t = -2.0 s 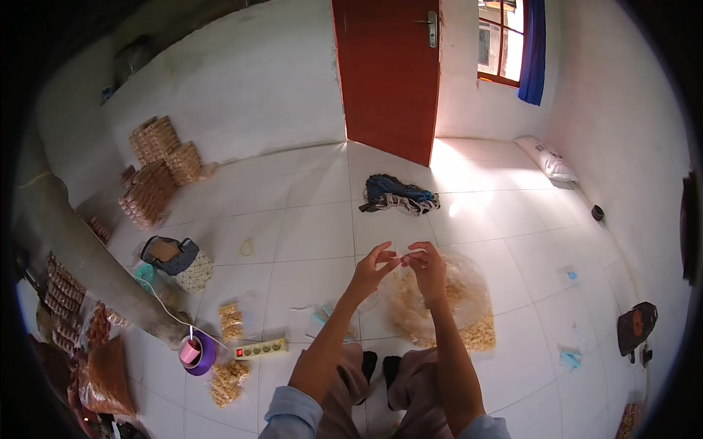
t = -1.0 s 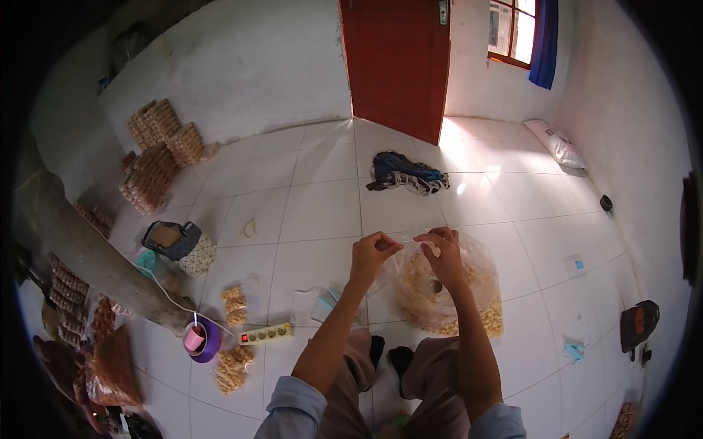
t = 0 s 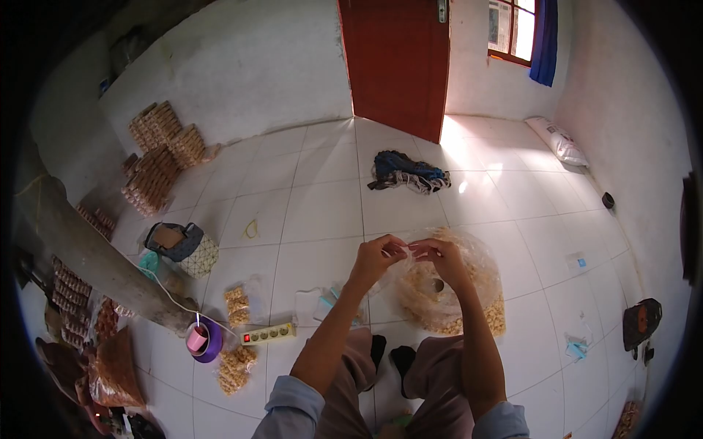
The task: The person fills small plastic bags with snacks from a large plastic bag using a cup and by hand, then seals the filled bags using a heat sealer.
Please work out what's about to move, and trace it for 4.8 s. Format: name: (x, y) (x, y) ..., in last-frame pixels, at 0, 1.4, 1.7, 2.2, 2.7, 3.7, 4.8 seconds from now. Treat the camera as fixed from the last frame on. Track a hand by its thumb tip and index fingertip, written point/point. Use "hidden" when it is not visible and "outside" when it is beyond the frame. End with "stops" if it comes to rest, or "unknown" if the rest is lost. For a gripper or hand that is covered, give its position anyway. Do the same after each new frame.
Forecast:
small clear plastic snack bag: (406, 259) (435, 260) (434, 263) (416, 260) hidden hidden hidden
left hand: (405, 256)/(402, 245) (437, 283)/(441, 237) (432, 263)/(435, 248) (422, 264)/(418, 257) (419, 299)/(428, 289) (432, 280)/(439, 252) (415, 292)/(434, 268)
right hand: (421, 250)/(413, 243) (445, 259)/(439, 249) (448, 259)/(443, 250) (454, 276)/(454, 273) (443, 318)/(445, 302) (459, 295)/(464, 266) (474, 272)/(473, 257)

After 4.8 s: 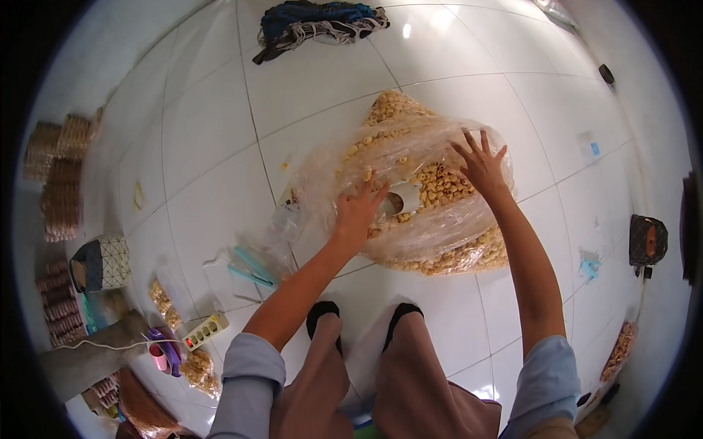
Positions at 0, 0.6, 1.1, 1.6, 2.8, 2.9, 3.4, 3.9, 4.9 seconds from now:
small clear plastic snack bag: hidden hidden (356, 212) (370, 217) (373, 226) (375, 226) (358, 221) (352, 221) (366, 192)
white scoop cup: (401, 201) (401, 201) (401, 201) (401, 201) (401, 201) (401, 201) (399, 198) (430, 209) (445, 182)
left hand: (361, 226)/(385, 180) (369, 234)/(356, 174) (368, 224)/(351, 192) (373, 228)/(359, 188) (375, 238)/(372, 195) (373, 241)/(369, 210) (361, 229)/(353, 223) (352, 230)/(343, 222) (373, 204)/(354, 186)
right hand: (459, 170)/(454, 143) (426, 298)/(411, 276) (408, 213)/(403, 185) (391, 214)/(393, 203) (387, 235)/(379, 218) (390, 231)/(383, 215) (414, 214)/(417, 185) (449, 204)/(440, 185) (473, 215)/(464, 163)

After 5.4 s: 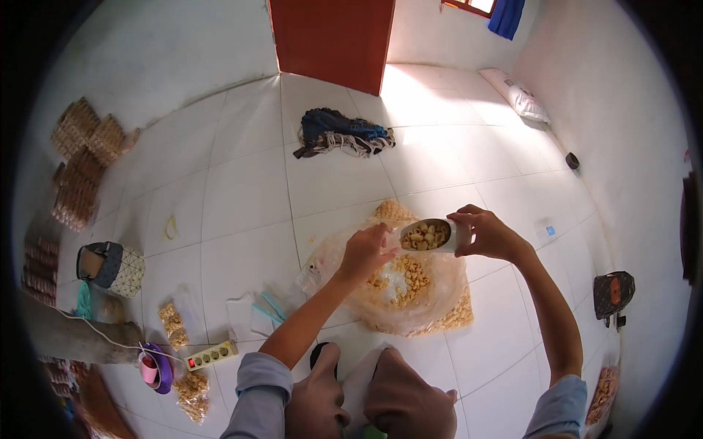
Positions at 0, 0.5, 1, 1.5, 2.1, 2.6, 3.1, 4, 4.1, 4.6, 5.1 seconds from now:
small clear plastic snack bag: (392, 240) (405, 243) (402, 238) (394, 240) (382, 245) (404, 242) (401, 286) (408, 287) (405, 291) (352, 262) (342, 274)
white scoop cup: (431, 235) (440, 226) (433, 221) (439, 214) (400, 282) (400, 282) (400, 282) (400, 282) (400, 282) (399, 272) (387, 271)
left hand: (393, 251)/(387, 233) (414, 252)/(403, 231) (415, 252)/(399, 231) (410, 252)/(391, 233) (394, 254)/(376, 237) (409, 252)/(399, 226) (408, 289)/(398, 249) (418, 302)/(409, 273) (424, 304)/(414, 271) (369, 269)/(357, 258) (355, 277)/(345, 268)
right hand: (459, 255)/(449, 218) (471, 230)/(453, 205) (462, 225)/(444, 200) (469, 223)/(457, 192) (402, 263)/(412, 245) (421, 222)/(426, 218) (423, 269)/(426, 266) (422, 276)/(422, 271) (418, 278)/(416, 271) (399, 284)/(408, 270) (405, 277)/(402, 260)

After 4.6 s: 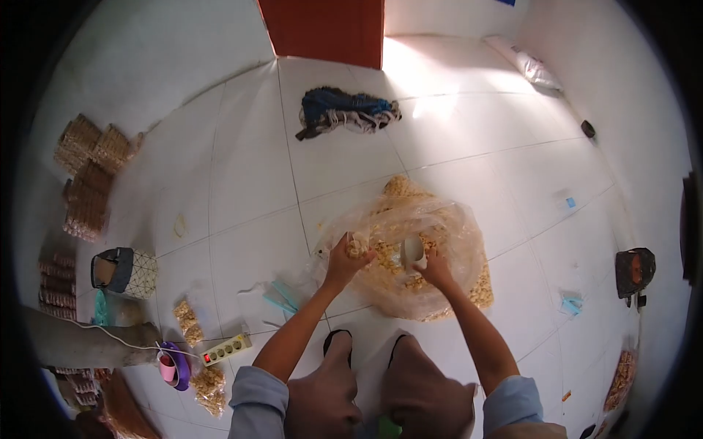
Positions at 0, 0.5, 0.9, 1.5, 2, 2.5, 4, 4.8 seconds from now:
small clear plastic snack bag: (357, 246) (349, 258) (357, 251) (371, 242) (365, 243) (378, 235) (223, 333) (240, 329)
white scoop cup: (412, 252) (400, 252) (403, 249) (402, 222) (404, 259) stops
left hand: (375, 253)/(363, 241) (363, 261)/(352, 252) (369, 255)/(357, 246) (384, 247)/(367, 234) (380, 246)/(362, 237) (404, 240)/(372, 220) (194, 303)/(198, 295) (202, 296)/(211, 288)
right hand: (412, 265)/(421, 250) (419, 258)/(414, 239) (417, 261)/(412, 236) (429, 227)/(410, 203) (417, 274)/(417, 251) (384, 226)/(383, 204) (197, 294)/(197, 290) (213, 295)/(217, 282)

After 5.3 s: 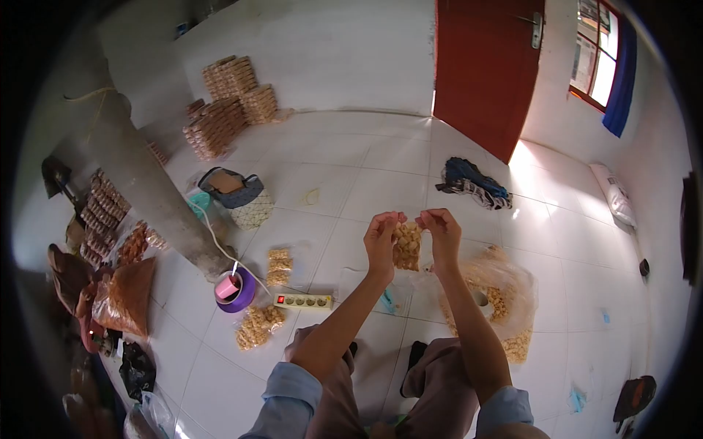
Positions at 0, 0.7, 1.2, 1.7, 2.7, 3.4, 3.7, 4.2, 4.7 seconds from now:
small clear plastic snack bag: (408, 245) (312, 251) (306, 243) (342, 284) (347, 295) stops
light blue heat sealer: (387, 299) (387, 299) (387, 299) (387, 299) (380, 294) (368, 293) stops
left hand: (392, 215)/(396, 214) (290, 227)/(291, 228) (305, 233)/(303, 230) (345, 282)/(341, 277) (349, 291)/(345, 288) (353, 297)/(351, 291) stops
right hand: (424, 213)/(424, 212) (311, 220)/(314, 222) (309, 216)/(313, 217) (365, 254)/(366, 255) (380, 298)/(385, 293) (369, 294)/(372, 292) stops

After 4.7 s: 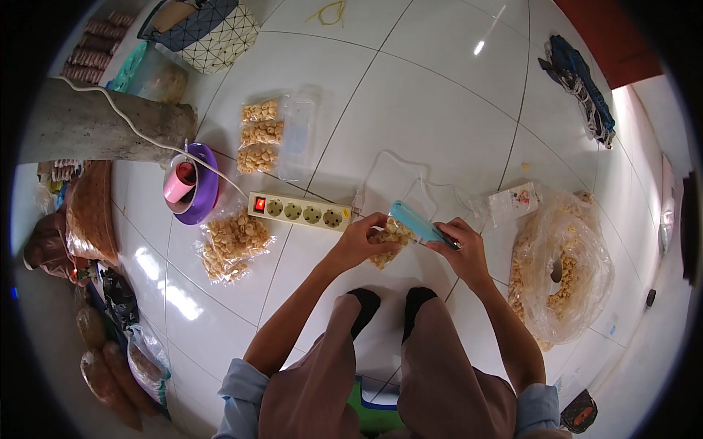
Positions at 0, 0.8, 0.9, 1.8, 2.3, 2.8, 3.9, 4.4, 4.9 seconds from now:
small clear plastic snack bag: (390, 239) (389, 238) (389, 238) (385, 236) (368, 217) (379, 204) hidden (389, 209) (381, 205)
light blue heat sealer: (421, 225) (421, 224) (421, 223) (438, 226) (437, 223) (433, 235) (424, 229) (424, 228) (436, 217)
right hand: (429, 246)/(435, 226) (429, 245)/(434, 224) (428, 244)/(434, 222) (441, 240)/(445, 223) (438, 237)/(442, 221) (436, 253)/(437, 235) (423, 237)/(424, 228) (423, 238)/(425, 229) (431, 233)/(447, 218)

